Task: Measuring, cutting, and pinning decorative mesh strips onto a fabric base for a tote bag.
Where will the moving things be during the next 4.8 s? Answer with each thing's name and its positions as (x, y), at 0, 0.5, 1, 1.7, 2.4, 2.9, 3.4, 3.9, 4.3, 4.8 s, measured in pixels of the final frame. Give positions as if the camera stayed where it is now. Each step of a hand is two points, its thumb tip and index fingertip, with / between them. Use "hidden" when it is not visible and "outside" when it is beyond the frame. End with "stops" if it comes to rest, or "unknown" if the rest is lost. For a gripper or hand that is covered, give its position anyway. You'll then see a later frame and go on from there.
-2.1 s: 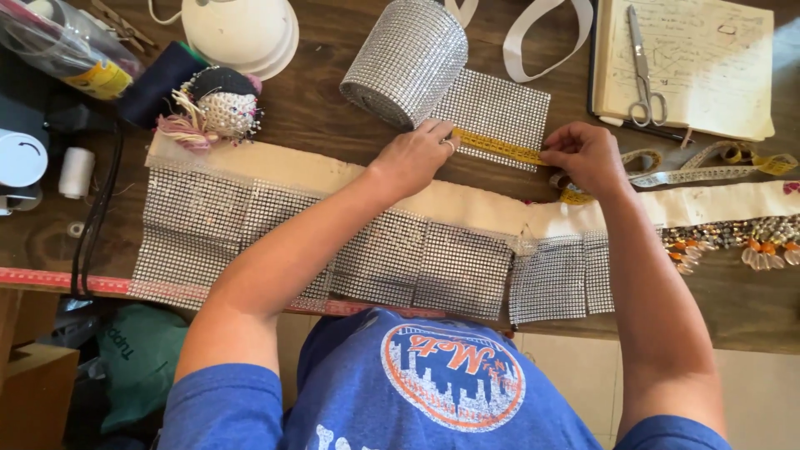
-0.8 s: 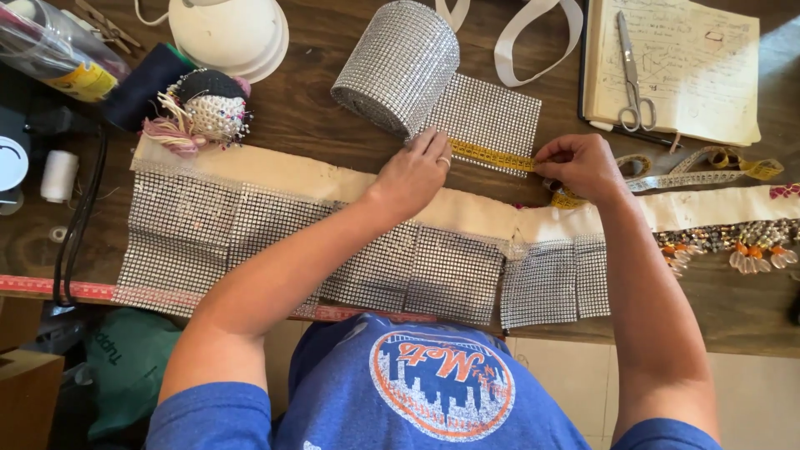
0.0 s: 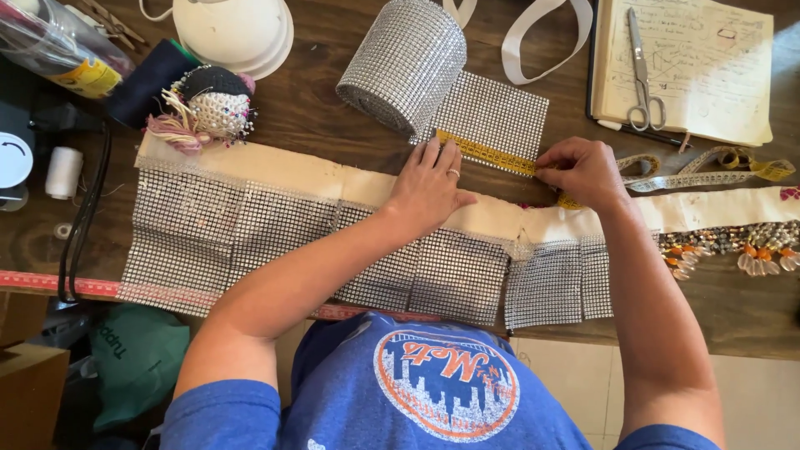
yellow measuring tape: (578, 198) (580, 198) (579, 200) (577, 202) (599, 183) (629, 161) stops
metal scissors: (641, 79) (641, 79) (641, 79) (641, 79) (641, 79) (646, 60) (678, 155) (440, 222) (436, 207) (423, 196)
left hand: (478, 201)/(455, 152) (478, 201)/(453, 151) (477, 200)/(452, 151) (409, 169)/(418, 162) (391, 159)/(424, 143) (398, 160)/(427, 145) (394, 155)/(425, 149) (411, 159)/(420, 160) (453, 133)/(455, 39) (433, 113)/(432, 28)
right hand: (538, 176)/(540, 161) (539, 176)/(543, 161) (540, 176)/(542, 162) (541, 177)/(543, 161) (632, 135)/(635, 122) (635, 102)/(663, 86) (694, 130)/(654, 139) (455, 259)/(442, 237) (446, 233)/(426, 238) (413, 216)/(413, 231)

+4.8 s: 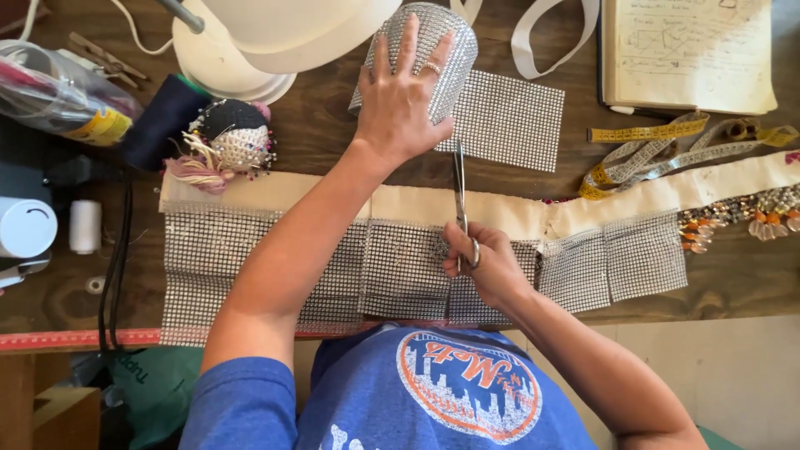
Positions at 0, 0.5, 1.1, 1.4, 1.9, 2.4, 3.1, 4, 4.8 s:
metal scissors: (461, 210) (460, 205) (466, 181) (467, 162) (465, 150) (463, 136) (461, 121) (655, 59) (641, 91)
roll of silver rhinestone mesh: (420, 65) (420, 65) (420, 65) (418, 63) (414, 65) (413, 66) (411, 69) (364, 72) (364, 72)
silver mesh square: (511, 121) (511, 121) (511, 121) (511, 121) (511, 121) (511, 121) (511, 121) (511, 121) (705, 239)
left hand: (454, 119)/(450, 34) (453, 120)/(449, 33) (450, 114)/(441, 25) (448, 115)/(440, 23) (446, 116)/(437, 24) (441, 113)/(434, 25) (441, 117)/(432, 28) (459, 128)/(492, 89) (685, 215)/(694, 199)
right hand: (447, 227)/(446, 240) (444, 215)/(445, 233) (447, 189)/(458, 212) (455, 169)/(455, 199) (449, 163)/(452, 188) (446, 146)/(448, 173) (444, 120)/(446, 152) (633, 101)/(638, 108) (755, 293)/(765, 289)

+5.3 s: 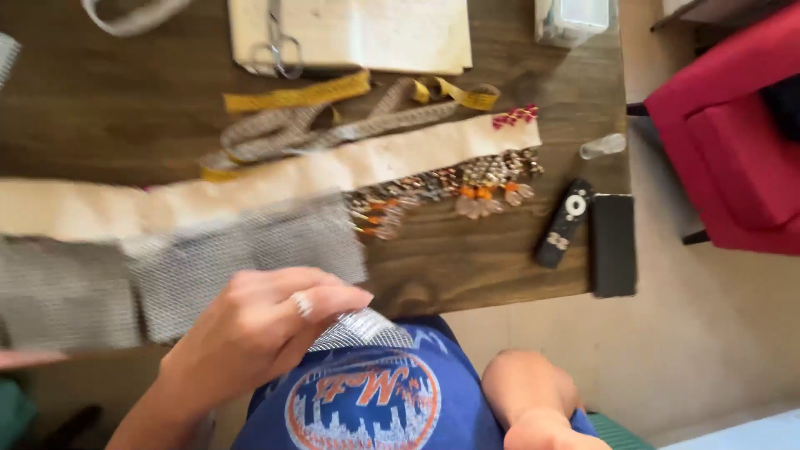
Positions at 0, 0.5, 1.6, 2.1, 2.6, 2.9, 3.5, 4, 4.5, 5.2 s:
silver mesh square: (356, 333) (455, 256) (440, 212) (440, 211) (445, 215) (437, 203) (437, 203) (437, 203) (437, 203) hidden
left hand: (334, 309)/(360, 299) (468, 220)/(462, 226) (457, 167)/(443, 156) (447, 156)/(442, 154) (449, 156)/(443, 159) (456, 166)/(454, 160) unknown

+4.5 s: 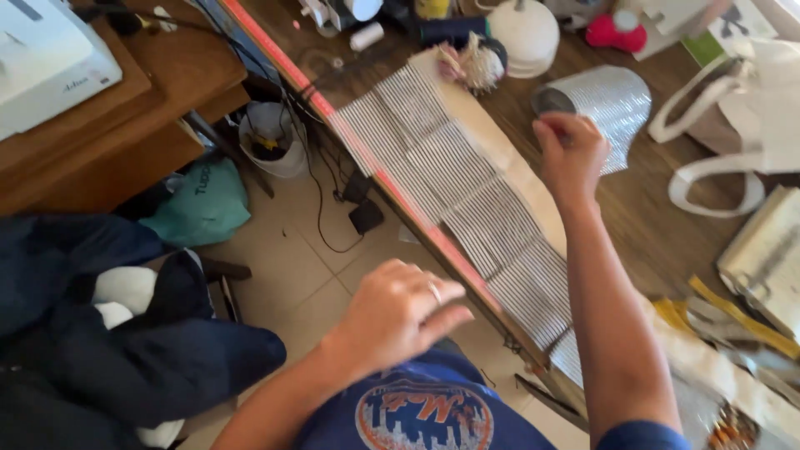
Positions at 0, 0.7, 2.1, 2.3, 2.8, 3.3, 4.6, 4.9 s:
long cream fabric band: (544, 212) (544, 212) (544, 212) (544, 212) (544, 212) (585, 251) (586, 260) (588, 260)
left hand: (465, 306)/(463, 288) (430, 79)/(410, 42) (412, 62)/(408, 48) (420, 65)/(411, 43) (425, 65)/(419, 49) (423, 57)/(419, 43) (419, 63)/(420, 66) (419, 62)/(420, 66)
right hand: (535, 121)/(541, 116) (490, 66)/(497, 63) (429, 83)/(434, 84) (430, 83)/(434, 85) (439, 80)/(442, 80) (444, 70)/(444, 71) (431, 72)/(434, 71) (435, 73)/(437, 73)

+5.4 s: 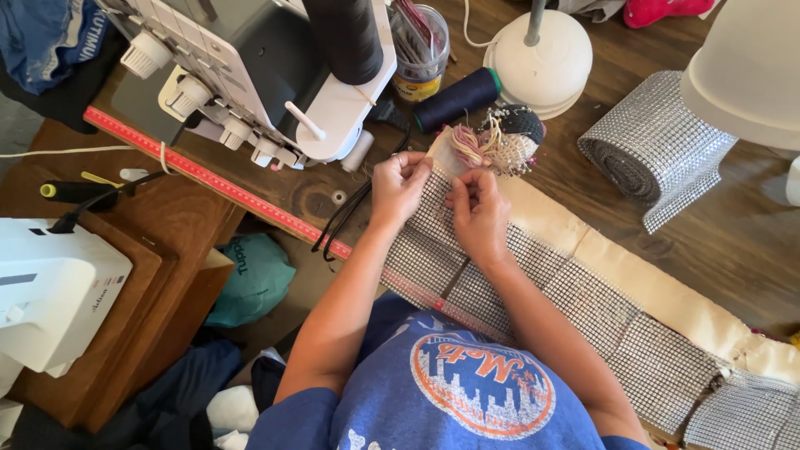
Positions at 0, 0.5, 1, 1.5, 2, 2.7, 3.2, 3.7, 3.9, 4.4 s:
left hand: (430, 163)/(433, 159) (431, 161)/(431, 157) (430, 159)/(430, 158) (435, 160)/(434, 155) (439, 157)/(436, 150) (442, 161)/(439, 153) (438, 167)/(424, 146) (452, 185)/(418, 131) (445, 186)/(420, 130) (473, 220)/(461, 183)
right hand: (457, 181)/(461, 181) (452, 181)/(454, 181) (449, 178)/(451, 182) (448, 183)/(451, 178) (454, 183)/(455, 180) (454, 177)/(458, 173) (509, 165)/(517, 162) (520, 154)/(527, 157) (536, 157)/(540, 160) (505, 205)/(496, 204)

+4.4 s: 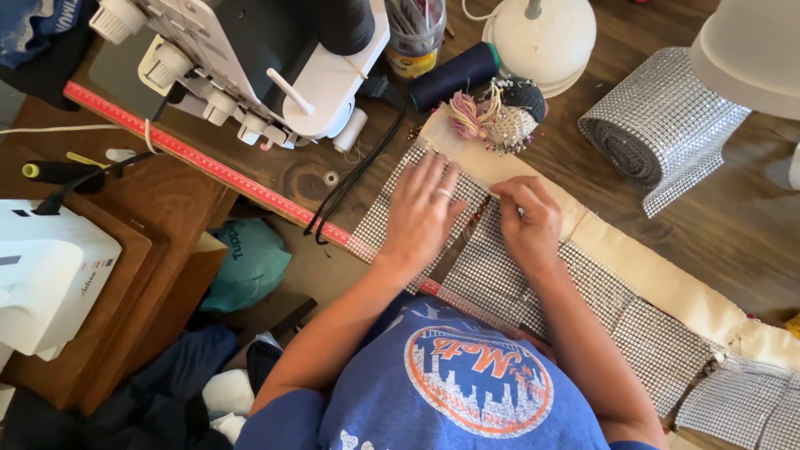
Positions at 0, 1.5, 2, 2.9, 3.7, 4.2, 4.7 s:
silver mesh square: (419, 215) (430, 226) (433, 227) stops
left hand: (469, 203)/(458, 165) (453, 169)/(427, 129) (456, 168)/(419, 115) (462, 164)/(421, 131) (467, 165)/(426, 124) stops
right hand: (503, 188)/(493, 187) (493, 193)/(493, 188) (487, 184)/(486, 185) (483, 186)/(480, 185) (480, 186)/(479, 184) (482, 183)/(481, 183) (471, 178)/(475, 171)

